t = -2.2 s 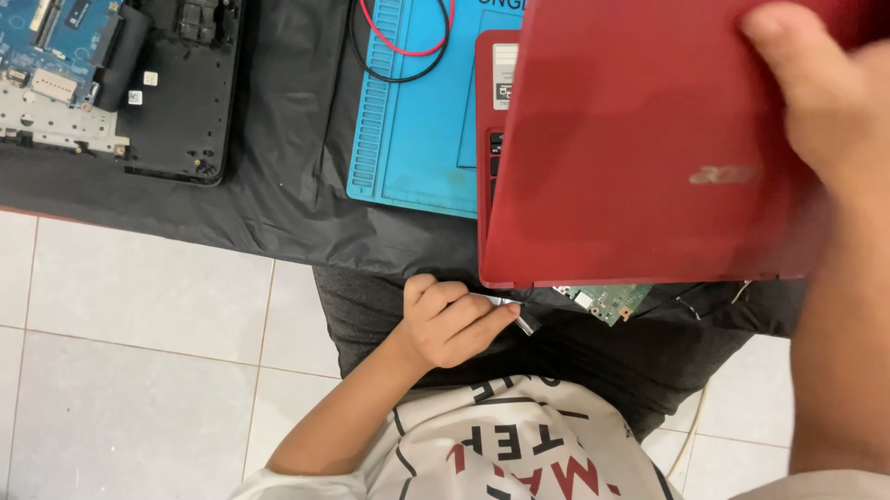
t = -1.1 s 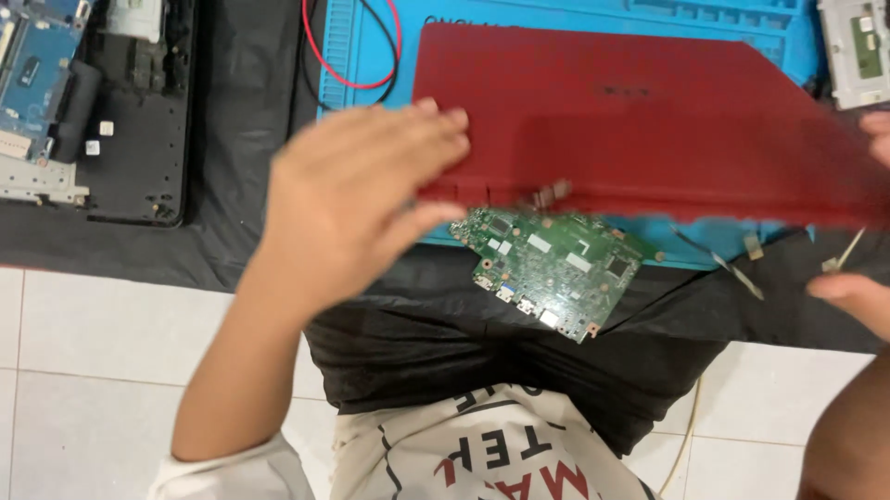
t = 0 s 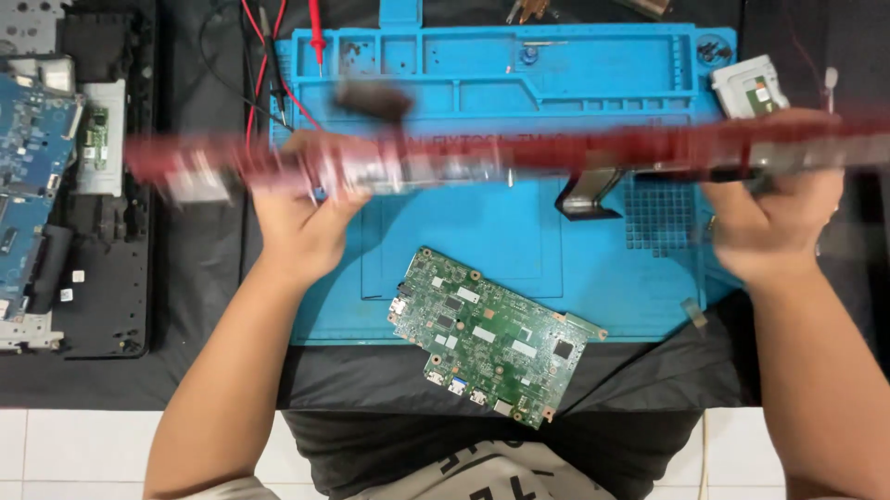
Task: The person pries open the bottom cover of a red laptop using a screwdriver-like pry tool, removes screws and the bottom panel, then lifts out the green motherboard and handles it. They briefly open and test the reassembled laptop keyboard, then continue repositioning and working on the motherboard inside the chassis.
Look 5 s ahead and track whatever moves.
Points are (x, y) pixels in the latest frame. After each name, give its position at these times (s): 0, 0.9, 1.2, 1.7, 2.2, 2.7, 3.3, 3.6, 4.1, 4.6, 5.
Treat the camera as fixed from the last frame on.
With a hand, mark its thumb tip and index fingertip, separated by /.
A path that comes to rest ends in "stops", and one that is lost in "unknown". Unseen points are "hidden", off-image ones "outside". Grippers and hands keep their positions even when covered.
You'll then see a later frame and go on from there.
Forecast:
red Acer laptop: (528, 153) (494, 164) (496, 169) (481, 179) (479, 177) (478, 196) stops
green motherboard: (494, 336) (494, 336) (494, 336) (473, 356) (612, 314) (506, 90) (468, 115) (462, 126) (450, 128) stops
left hand: (373, 189)/(353, 167) (382, 176)/(371, 130) (375, 154)/(373, 150) (373, 149)/(369, 163) (370, 153)/(347, 160) (348, 145)/(338, 149) (371, 164)/(347, 118) (384, 169)/(350, 134) (382, 182)/(358, 132) (377, 190)/(356, 150) (360, 192)/(353, 141)
right hand: (699, 166)/(735, 131) (609, 266)/(660, 228) (523, 442)/(516, 339) (535, 431)/(499, 367) (646, 355)/(633, 317) (598, 78)/(568, 58) (540, 129)/(568, 45) (528, 164)/(548, 81) (509, 212)/(522, 77) (510, 197)/(523, 98) (515, 193)/(519, 106)

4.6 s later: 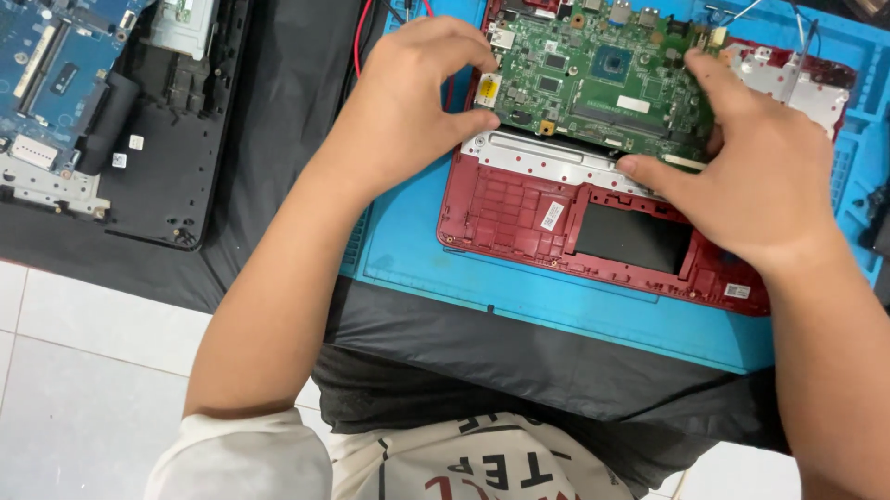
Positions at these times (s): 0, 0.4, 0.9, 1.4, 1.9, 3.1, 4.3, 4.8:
left hand: (488, 124)/(486, 70) (468, 121)/(482, 58) (458, 106)/(477, 54) (461, 93)/(462, 60) (466, 94)/(463, 54) (520, 158)/(552, 104) (533, 169)/(554, 105) (533, 166)/(558, 96)
right hand: (629, 171)/(694, 58) (636, 166)/(684, 67) (667, 144)/(703, 118) (668, 135)/(701, 107) (659, 140)/(705, 104) (645, 253)/(647, 183) (618, 235)/(683, 166) (720, 205)/(723, 181)

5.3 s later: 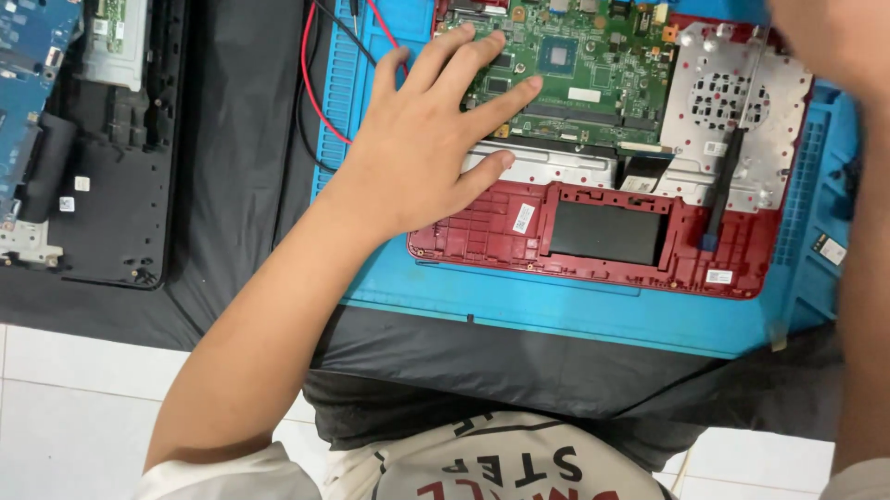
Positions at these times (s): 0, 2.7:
left hand: (502, 161)/(534, 82) (493, 168)/(495, 75)

